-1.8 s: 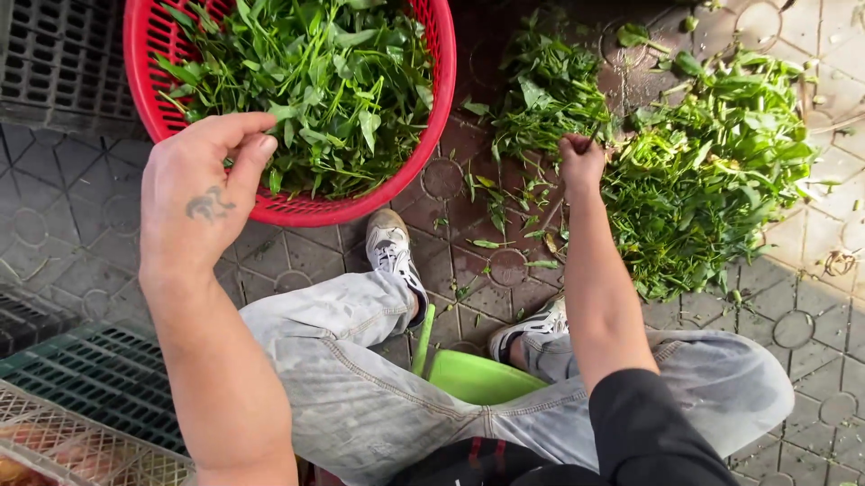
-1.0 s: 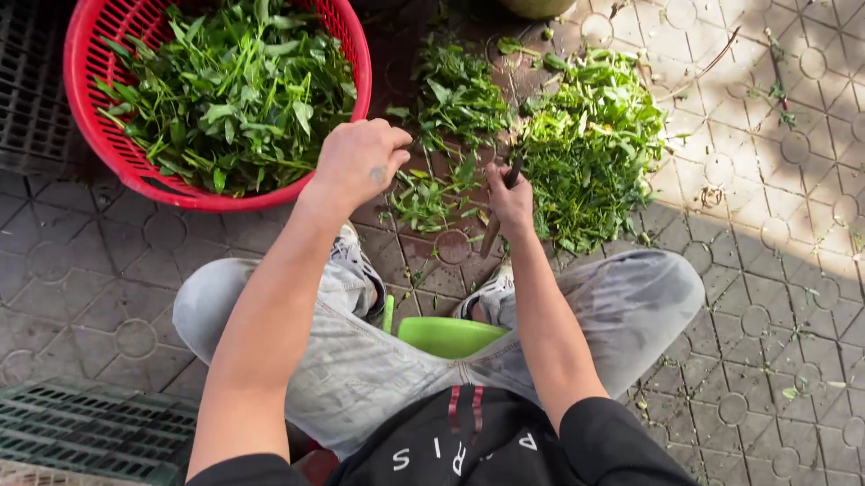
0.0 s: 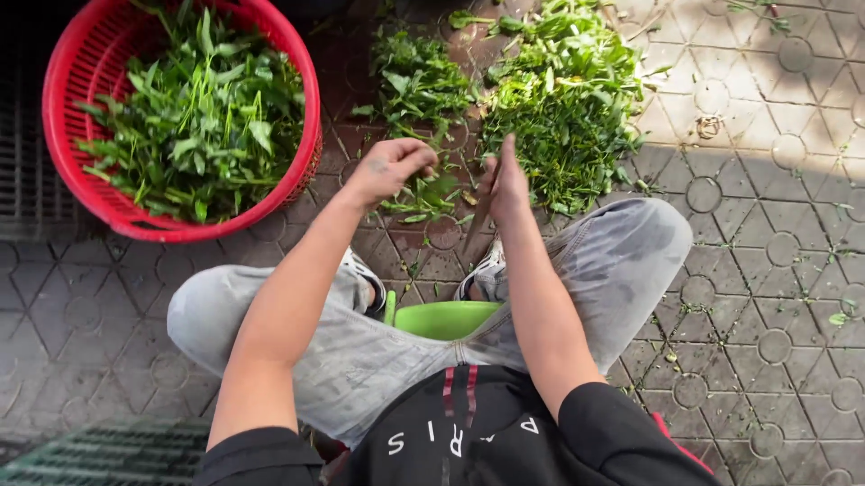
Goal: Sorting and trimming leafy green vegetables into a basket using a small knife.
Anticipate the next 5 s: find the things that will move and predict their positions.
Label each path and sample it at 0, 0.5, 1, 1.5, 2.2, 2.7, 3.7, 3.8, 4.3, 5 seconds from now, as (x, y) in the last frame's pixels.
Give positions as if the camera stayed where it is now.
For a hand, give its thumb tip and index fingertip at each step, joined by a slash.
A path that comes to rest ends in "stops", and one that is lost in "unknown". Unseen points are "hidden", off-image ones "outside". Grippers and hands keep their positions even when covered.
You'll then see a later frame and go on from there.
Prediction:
small knife with dark handle: (481, 209) (464, 204) (465, 200) (464, 200) (455, 211) (492, 183) (459, 135) (475, 144) (488, 179) (440, 220)
green sprig with broad leaves: (435, 182) (401, 139) (313, 102) hidden hidden hidden hidden hidden hidden hidden
bunch of leafy green stems: hidden (404, 184) (417, 171) (420, 169) (415, 164) (307, 114) hidden hidden hidden hidden
thin green stem with leaves: hidden hidden hidden hidden hidden hidden hidden (426, 132) (442, 151) (408, 163)
left hand: (435, 152)/(437, 160) (381, 111)/(391, 116) (305, 89)/(310, 84) (418, 166)/(419, 161) (426, 166)/(419, 163) (317, 114)/(307, 107) (169, 90)/(143, 61) (224, 88)/(215, 61) (422, 158)/(422, 157) (398, 166)/(394, 151)
right hand: (512, 137)/(487, 160) (452, 164)/(448, 139) (459, 151)/(456, 157) (459, 148)/(454, 150) (448, 153)/(443, 136) (541, 142)/(518, 148) (445, 125)/(445, 127) (455, 124)/(459, 126) (485, 139)/(483, 141) (423, 158)/(424, 159)

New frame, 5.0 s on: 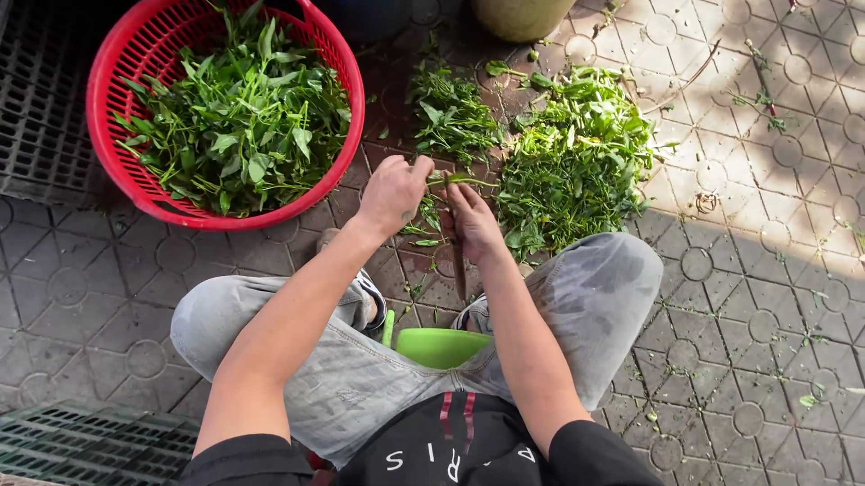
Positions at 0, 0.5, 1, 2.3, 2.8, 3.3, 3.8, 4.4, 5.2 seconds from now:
small knife with dark handle: (457, 246) (498, 218) (477, 233) (418, 178) (448, 232) (493, 202) (488, 112) (517, 165) (456, 221)
small heap of leafy greens: (453, 116) (453, 116) (453, 116) (453, 116) (453, 116) (453, 116) (448, 114) (444, 109) (428, 151)
thin green stem with leaves: (435, 186) (178, 55) hidden hidden hidden hidden hidden hidden hidden
short green stem: hidden hidden hidden (325, 134) (421, 193) hidden hidden hidden hidden
left hand: (424, 188)/(425, 173) (236, 73)/(231, 64) (239, 113)/(241, 106) (327, 146)/(328, 143) (412, 216)/(412, 214) (242, 127)/(197, 87) (316, 194)/(307, 147) (375, 182)/(372, 128) (355, 210)/(346, 162)
right hand: (451, 184)/(451, 185) (535, 184)/(514, 190) (498, 185)/(485, 185) (395, 135)/(417, 123) (436, 183)/(434, 204) (497, 186)/(500, 192) (478, 129)/(483, 94) (494, 162)/(480, 122) (445, 216)/(446, 205)

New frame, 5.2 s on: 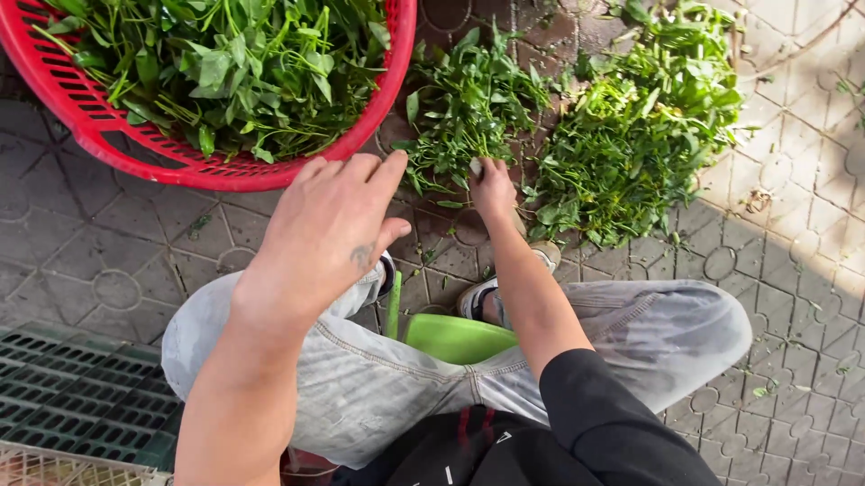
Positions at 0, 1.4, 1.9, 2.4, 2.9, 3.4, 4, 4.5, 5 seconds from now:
small knife with dark handle: (487, 182) (519, 236) (521, 251) (532, 230) (523, 238) (520, 226) (532, 240) (541, 228) (565, 208)
green sprig with narrow leaves: hidden (482, 173) (517, 165) (505, 220) (513, 192) (475, 129) (417, 137) (419, 153) (409, 138)
left hand: (405, 228)/(400, 157) (482, 156)/(479, 148) (499, 177)/(494, 176) (523, 198)/(523, 199) (510, 193)/(512, 185) (468, 102)/(485, 107) (496, 157)/(493, 150) (495, 183)/(489, 177) (495, 172)/(483, 173)
right hand: (475, 174)/(478, 160) (486, 201)/(492, 195) (528, 180)/(524, 164) (586, 174)/(563, 178) (549, 182)/(530, 181) (571, 174)/(560, 172) (615, 193)/(551, 172) (619, 176)/(592, 171) (551, 178)/(551, 192)

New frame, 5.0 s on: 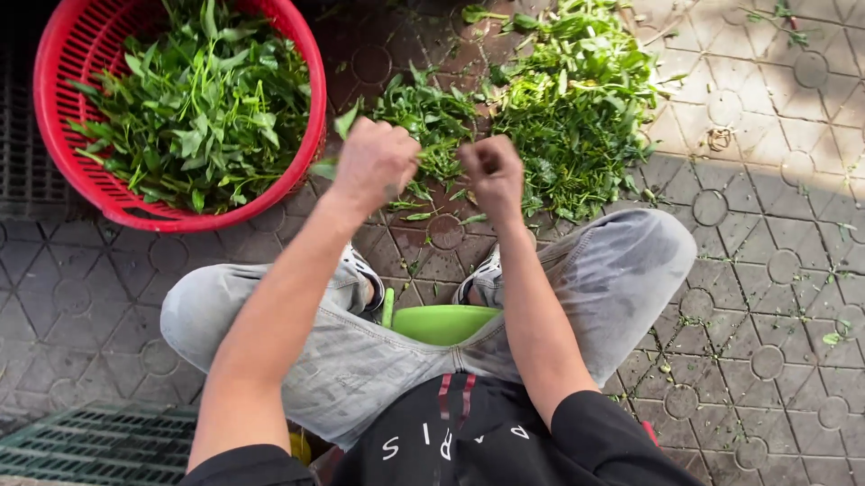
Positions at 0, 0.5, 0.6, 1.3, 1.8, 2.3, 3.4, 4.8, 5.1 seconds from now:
small knife with dark handle: (484, 169) (462, 196) (482, 219) (466, 182) (448, 223) (472, 214) (479, 214) (465, 205) (429, 199)
small leafy green sprig: hidden hidden (424, 195) (419, 168) (437, 157) hidden hidden hidden hidden
small leafy green sprig: hidden hidden hidden hidden hidden (445, 176) (429, 172) (192, 85) hidden
left hand: (415, 155)/(405, 159) (294, 142)/(262, 80) (302, 159)/(287, 96) (394, 169)/(389, 164) (432, 169)/(423, 167) (240, 113)/(191, 69) (404, 176)/(400, 121) (205, 105)/(161, 64) (264, 121)/(236, 79)
right hand: (461, 146)/(466, 159) (446, 188)/(447, 188) (435, 210)/(435, 196) (440, 176)/(439, 166) (448, 152)/(446, 153) (454, 176)/(457, 171) (441, 178)/(443, 172) (447, 169)/(454, 162) (383, 199)/(380, 182)

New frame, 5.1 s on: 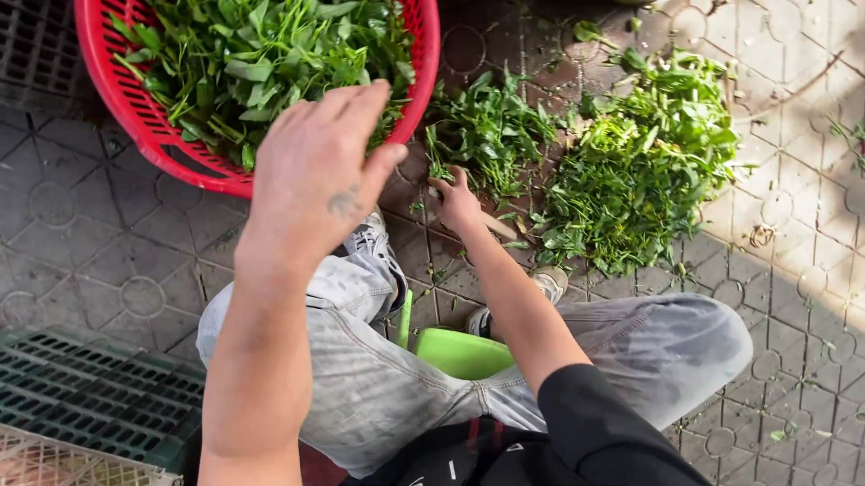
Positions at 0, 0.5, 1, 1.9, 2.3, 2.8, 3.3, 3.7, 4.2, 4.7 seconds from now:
small knife with dark handle: (476, 215) (501, 227) (516, 248) (524, 255) (500, 186) (529, 225) (542, 256) (511, 270) (505, 243) (508, 201)
green sprig with long leaves: (438, 165) (472, 186) (464, 215) hidden hidden hidden hidden hidden hidden hidden
small leafy green sprig: hidden hidden hidden hidden (489, 173) (498, 185) (515, 206) (520, 212) hidden hidden
left hand: (401, 145)/(383, 83) (451, 149)/(454, 139) (475, 185)/(479, 183) (344, 96)/(316, 47) (467, 257)/(472, 239) (464, 257)/(475, 227) (509, 195)/(501, 191) (512, 214)/(500, 215) (416, 167)/(392, 86) (439, 203)/(440, 138)
right hand: (429, 201)/(429, 180) (476, 195)/(477, 213) (488, 235)/(494, 226) (535, 207)/(530, 211) (487, 180)/(501, 174) (515, 185)/(515, 179) (569, 207)/(538, 196) (557, 200)/(537, 203) (508, 199)/(510, 194) (489, 188)/(497, 189)

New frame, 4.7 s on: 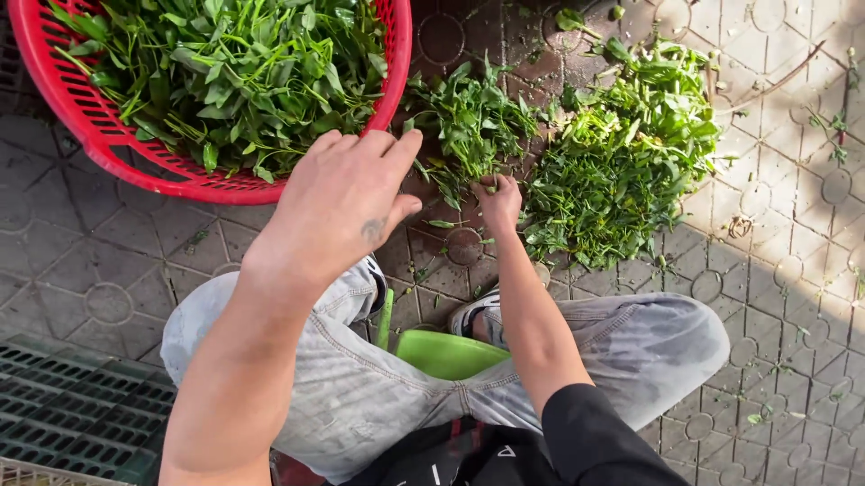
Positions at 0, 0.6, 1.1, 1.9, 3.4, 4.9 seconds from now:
small knife with dark handle: (493, 196) (515, 222) (491, 263) (471, 259) (492, 255) (464, 260)
slender leafy green stem: (476, 169) (471, 195) (479, 213) hidden hidden hidden
green sprig with pointed leaves: hidden hidden hidden (449, 217) (467, 203) hidden
left hand: (418, 208)/(417, 140) (454, 191)/(442, 189) (472, 207)/(471, 210) (396, 195)/(383, 123) (468, 194)/(467, 200) (438, 191)/(430, 155)
right hand: (474, 183)/(482, 183) (491, 203)/(499, 194) (510, 197)/(504, 197) (461, 214)/(467, 218) (516, 206)/(497, 186) (457, 212)/(466, 219)

